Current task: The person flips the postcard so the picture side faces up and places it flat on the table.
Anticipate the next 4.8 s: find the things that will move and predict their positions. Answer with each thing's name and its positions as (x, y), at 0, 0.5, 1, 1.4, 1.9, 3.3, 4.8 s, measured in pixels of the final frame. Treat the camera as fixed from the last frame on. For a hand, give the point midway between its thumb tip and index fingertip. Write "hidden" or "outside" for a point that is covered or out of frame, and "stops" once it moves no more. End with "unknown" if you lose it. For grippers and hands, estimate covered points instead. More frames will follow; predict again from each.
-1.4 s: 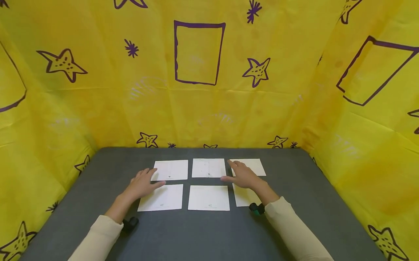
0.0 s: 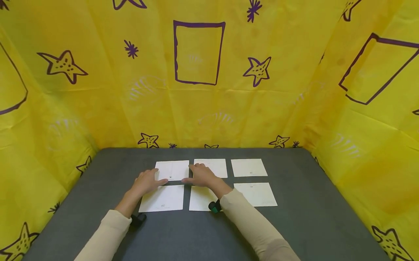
left hand: (158, 177) (158, 175) (157, 174) (150, 177) (149, 176) (149, 174) (147, 165)
right hand: (183, 175) (178, 176) (179, 175) (184, 178) (185, 178) (186, 171) (186, 163)

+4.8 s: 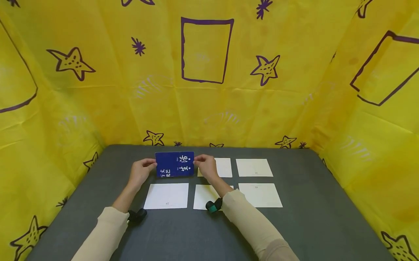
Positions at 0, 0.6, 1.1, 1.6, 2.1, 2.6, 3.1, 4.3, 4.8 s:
left hand: (152, 163) (152, 161) (151, 160) (153, 160) (154, 164) (155, 165) (155, 167) (161, 164) (177, 165)
right hand: (191, 162) (190, 163) (190, 162) (190, 163) (189, 165) (190, 167) (189, 168) (194, 166) (204, 167)

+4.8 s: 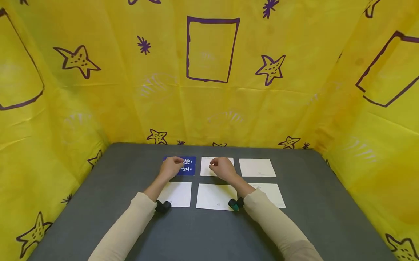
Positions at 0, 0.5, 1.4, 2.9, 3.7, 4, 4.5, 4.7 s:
left hand: (180, 164) (194, 167) (201, 170) (198, 167) (198, 163) (198, 162) stops
right hand: (207, 167) (219, 166) (229, 169) (232, 167) (233, 163) stops

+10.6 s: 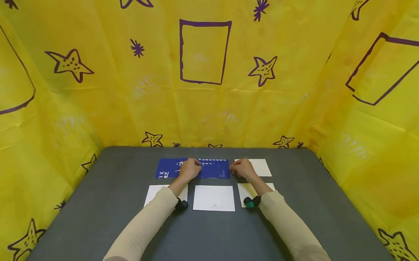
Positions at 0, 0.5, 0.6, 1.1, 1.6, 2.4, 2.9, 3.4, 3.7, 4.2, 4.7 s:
left hand: (198, 167) (214, 167) (217, 168) (231, 173) (235, 174) (238, 173) (237, 170) (239, 169) (239, 171) (235, 172) (233, 170)
right hand: (229, 169) (235, 169) (238, 168) (249, 167) (263, 168) (263, 169) (261, 171) (266, 174) (265, 173) (268, 171) (266, 170)

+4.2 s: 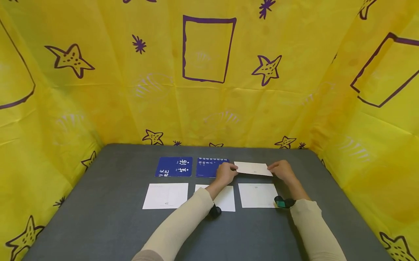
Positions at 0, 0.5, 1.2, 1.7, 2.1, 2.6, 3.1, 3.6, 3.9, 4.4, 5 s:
left hand: (236, 172) (234, 170) (235, 166) (234, 164) (234, 162) (234, 161) (235, 160) (233, 161) (233, 164) (234, 170) (234, 175)
right hand: (269, 171) (268, 170) (269, 167) (271, 163) (270, 162) (271, 163) (271, 163) (270, 165) (269, 166) (268, 167) (268, 169)

